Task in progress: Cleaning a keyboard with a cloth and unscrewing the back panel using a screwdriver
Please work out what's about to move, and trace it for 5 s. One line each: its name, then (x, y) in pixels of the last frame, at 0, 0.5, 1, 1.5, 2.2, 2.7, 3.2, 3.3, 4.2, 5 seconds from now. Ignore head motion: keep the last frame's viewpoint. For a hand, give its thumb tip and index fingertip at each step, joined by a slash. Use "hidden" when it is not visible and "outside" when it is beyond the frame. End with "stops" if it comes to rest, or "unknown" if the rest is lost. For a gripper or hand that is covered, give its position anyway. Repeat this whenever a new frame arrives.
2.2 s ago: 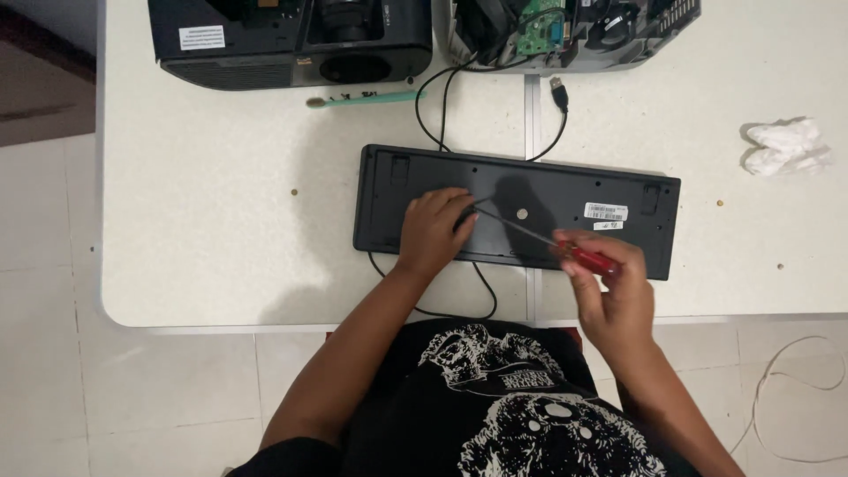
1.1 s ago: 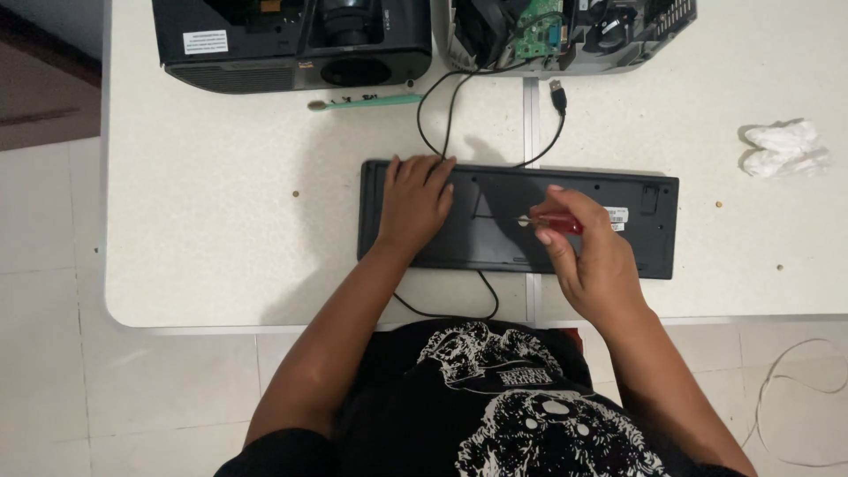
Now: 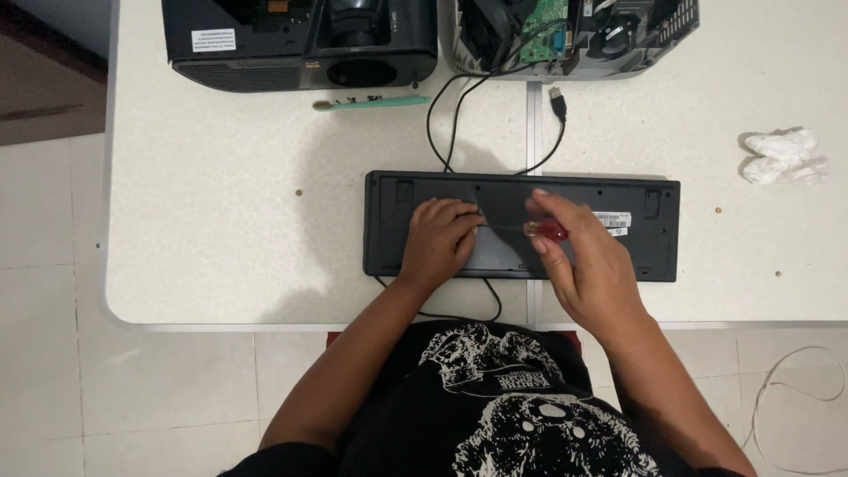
red-handled screwdriver: (527, 229) (519, 232) (507, 238) (500, 246) (517, 240) (514, 241) (514, 230) stops
left hand: (474, 228)/(482, 221) (479, 228)/(484, 220) (480, 228)/(482, 221) (479, 225)/(482, 220) (512, 239)/(519, 230) (508, 239)/(514, 230) (527, 243)/(524, 217) (520, 241)/(525, 219) (520, 246)/(521, 216) (522, 247)/(520, 200)
right hand: (534, 239)/(536, 194) (526, 244)/(520, 224) (512, 258)/(505, 223) (495, 272)/(499, 246) (502, 260)/(514, 223) (518, 253)/(513, 233) (501, 240)/(537, 227) (514, 249)/(519, 208) (528, 245)/(520, 219) (521, 247)/(527, 221)

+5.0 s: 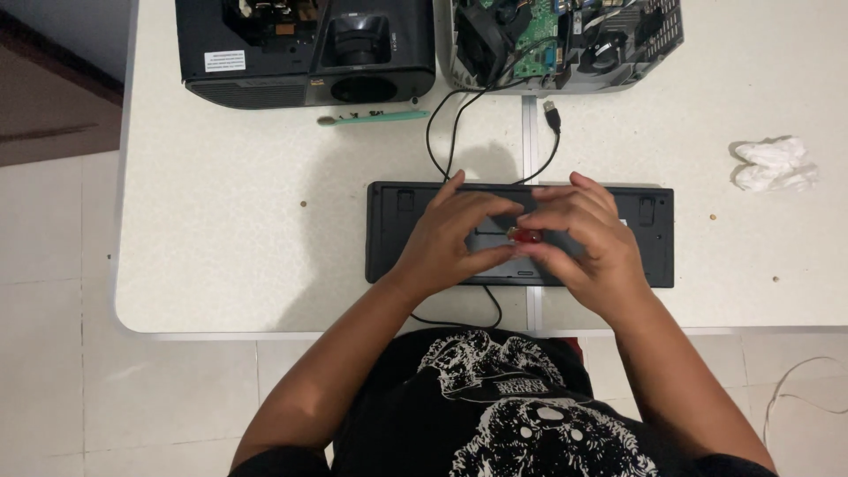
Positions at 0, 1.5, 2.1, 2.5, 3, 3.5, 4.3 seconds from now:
left hand: (519, 250)/(515, 205) (515, 245)/(517, 224) (512, 245)/(512, 231) (506, 237)/(511, 228) (507, 235)/(511, 224) (500, 236)/(505, 227) (500, 238)/(509, 227)
right hand: (517, 249)/(522, 224) (517, 251)/(530, 227) (521, 252)/(527, 231) (527, 243)/(512, 222) (505, 233)/(525, 220) (517, 240)/(504, 221) (505, 241)/(508, 223)

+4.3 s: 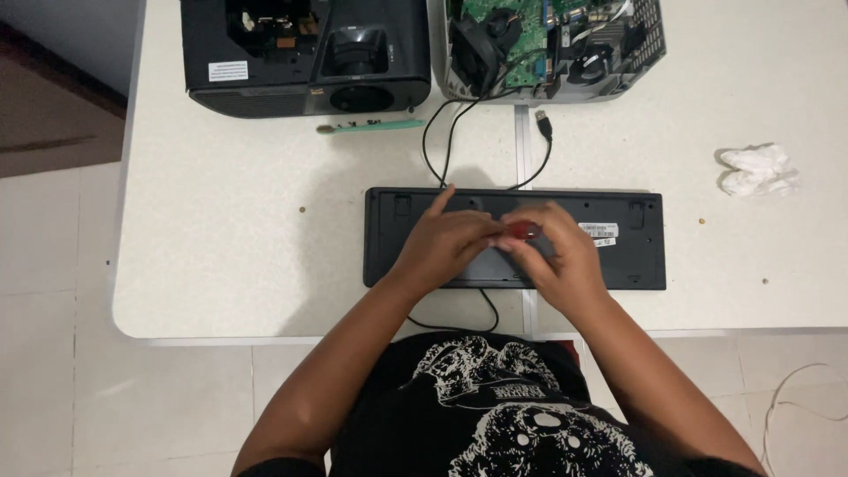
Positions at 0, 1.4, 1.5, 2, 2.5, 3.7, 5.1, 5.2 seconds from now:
red-handled screwdriver: (509, 231) (503, 222) (504, 221) (495, 227) (499, 226) (494, 227) (743, 254) (757, 257)
left hand: (497, 239)/(505, 227) (512, 244)/(504, 210) (509, 234)/(505, 214) (498, 234)/(495, 228) (494, 233)/(496, 234) (486, 238)/(496, 230) (376, 206)/(364, 193) (376, 209)/(364, 194)
right hand: (501, 239)/(505, 222) (492, 228)/(510, 215) (492, 227)/(508, 214) (509, 228)/(489, 206) (490, 233)/(502, 213) (486, 234)/(485, 215) (829, 268)/(821, 253) outside/(837, 262)

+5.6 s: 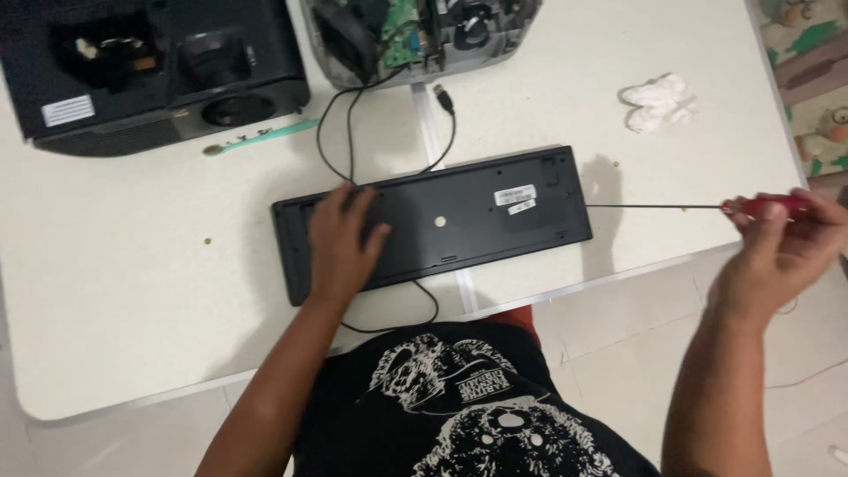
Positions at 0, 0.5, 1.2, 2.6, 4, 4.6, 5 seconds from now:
red-handled screwdriver: (702, 207) (673, 178) (665, 176) (626, 174) (646, 193) (640, 180) (645, 181)
left hand: (385, 226)/(370, 191) (476, 264)/(473, 210) (476, 262)/(474, 209) (476, 262)/(473, 211) (474, 265)/(473, 214) (626, 197)/(631, 174) (634, 182)/(629, 185)
right hand: (779, 203)/(802, 199) (727, 171)/(749, 163) (715, 167)/(739, 159) (664, 172)/(657, 134) (681, 165)/(680, 169) (641, 171)/(656, 165) (674, 185)/(661, 159)

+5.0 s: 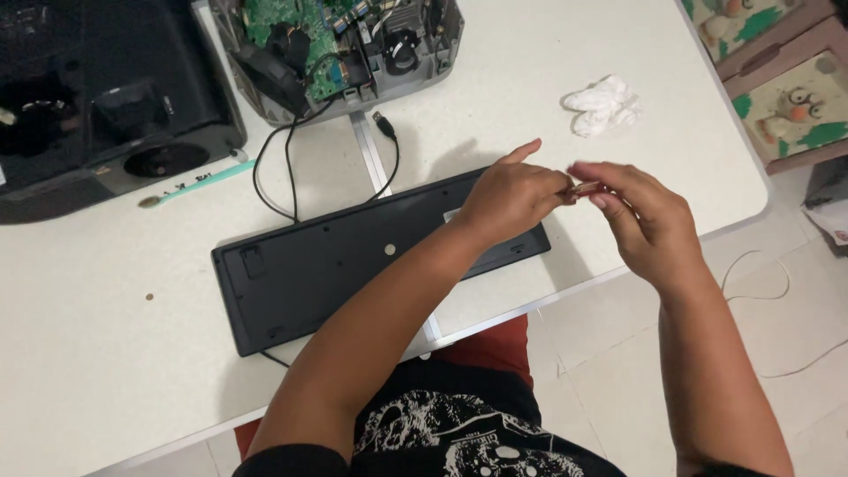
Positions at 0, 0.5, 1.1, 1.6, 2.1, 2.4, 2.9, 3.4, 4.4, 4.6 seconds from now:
red-handled screwdriver: (572, 191) (567, 189) (565, 187) (561, 188) (563, 186) (563, 191) (557, 192) (572, 191) (585, 172) (579, 166)
left hand: (567, 192)/(563, 195) (563, 192)/(569, 190) (557, 194)/(565, 189) (555, 196)/(556, 193) (547, 199)/(565, 191) (552, 199)/(562, 201) (581, 195)/(569, 177) (592, 200)/(590, 187) (517, 261)/(517, 226) (508, 255)/(517, 228)
right hand: (595, 193)/(578, 168) (576, 176)/(598, 176) (579, 176)/(577, 168) (587, 197)/(578, 148) (567, 180)/(606, 164) (595, 191)/(573, 159) (570, 180)/(581, 171) (604, 191)/(590, 171) (622, 165)/(623, 157) (631, 157)/(623, 157)

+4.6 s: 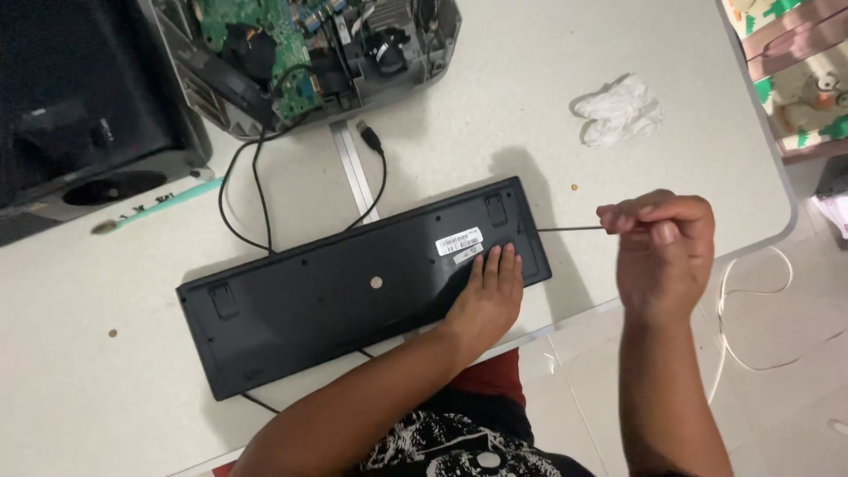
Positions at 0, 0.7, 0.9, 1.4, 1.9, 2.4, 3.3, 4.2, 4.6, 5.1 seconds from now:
red-handled screwdriver: (595, 228) (583, 229) (588, 228) (572, 241) (568, 248) (586, 244) (601, 254) (593, 243) (600, 240) (599, 252)
left hand: (508, 290)/(519, 260) (508, 285)/(515, 261) (508, 283)/(516, 260) (511, 288)/(515, 265) (513, 286)/(520, 261) (510, 286)/(518, 261) (623, 267)/(638, 229) (612, 251)/(615, 240) (638, 251)/(641, 226) (611, 252)/(641, 245)
right hand: (660, 226)/(650, 222) (604, 234)/(614, 219) (625, 214)/(609, 199) (592, 241)/(586, 227) (616, 259)/(597, 224) (618, 226)/(633, 243) (605, 243)/(603, 221) (585, 228)/(597, 231) (588, 224)/(629, 238) (587, 236)/(587, 230)

